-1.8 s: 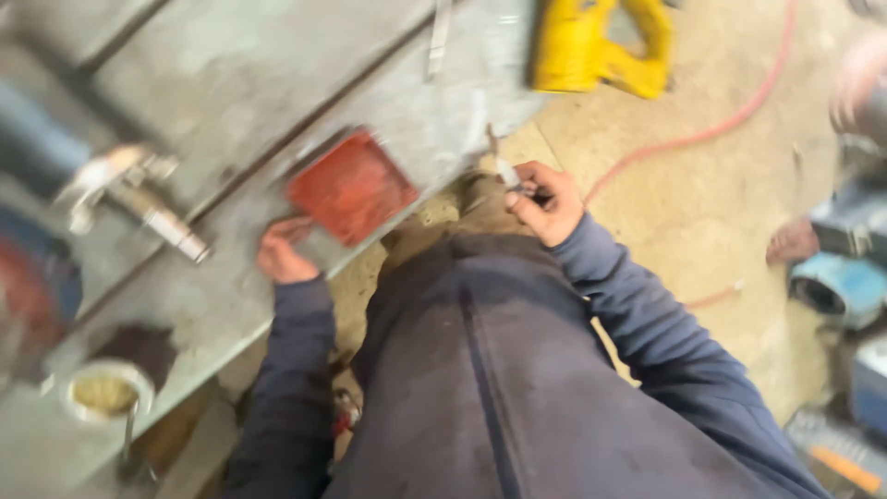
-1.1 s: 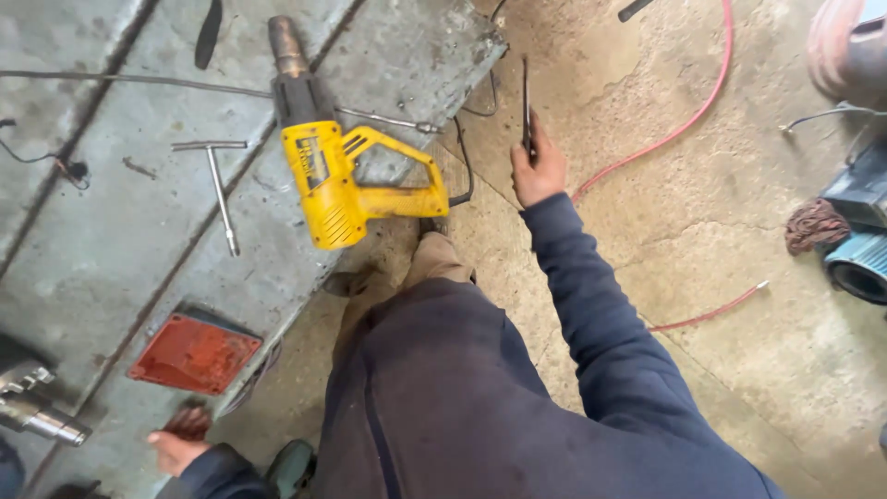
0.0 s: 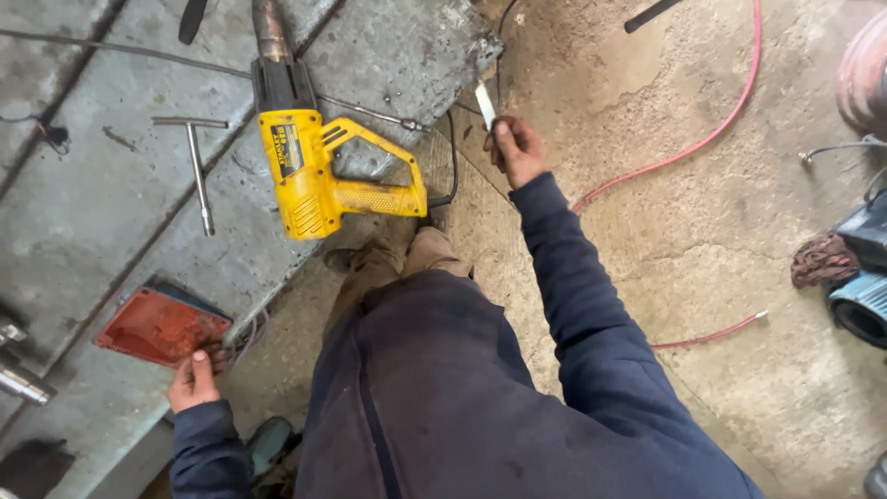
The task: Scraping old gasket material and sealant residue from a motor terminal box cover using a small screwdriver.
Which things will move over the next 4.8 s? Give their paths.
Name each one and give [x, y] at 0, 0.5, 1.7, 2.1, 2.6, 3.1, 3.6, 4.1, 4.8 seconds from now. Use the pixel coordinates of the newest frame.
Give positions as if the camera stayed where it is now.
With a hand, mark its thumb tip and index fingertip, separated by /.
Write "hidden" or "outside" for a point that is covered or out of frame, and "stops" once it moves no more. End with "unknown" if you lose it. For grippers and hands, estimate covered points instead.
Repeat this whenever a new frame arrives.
thin knife-like metal scraper: [486, 108] [492, 170] [206, 350] [170, 376] [199, 344] [168, 374] [195, 330] [183, 352] [171, 367]
left hand: [198, 351]/[209, 344] [201, 372]/[207, 365] [118, 339]/[125, 316] [132, 345]/[127, 323] [139, 346]/[134, 320] [135, 349]/[132, 327] stops
right hand: [501, 123]/[492, 124] [500, 180]/[506, 178] [233, 369]/[203, 346] [199, 394]/[162, 374] [223, 363]/[190, 343] [205, 398]/[169, 373] [228, 357]/[205, 333] [216, 379]/[193, 350] [204, 393]/[182, 361]

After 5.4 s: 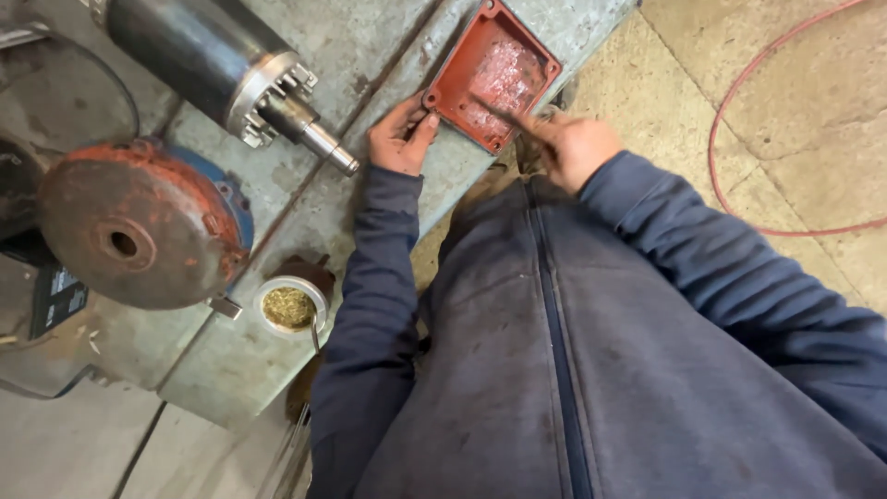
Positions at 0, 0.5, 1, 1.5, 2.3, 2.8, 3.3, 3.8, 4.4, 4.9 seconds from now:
thin knife-like metal scraper: [506, 116] [498, 129] [514, 117] [518, 106] [523, 114] [548, 87] [545, 105] [545, 116] [541, 96] [526, 124]
right hand: [543, 153]/[516, 110] [537, 155]/[512, 124] [549, 144]/[525, 111] [552, 141]/[535, 101] [544, 155]/[525, 105] [575, 130]/[563, 88] [578, 136]/[561, 104] [557, 162]/[553, 118] [574, 130]/[556, 97] [561, 155]/[535, 122]

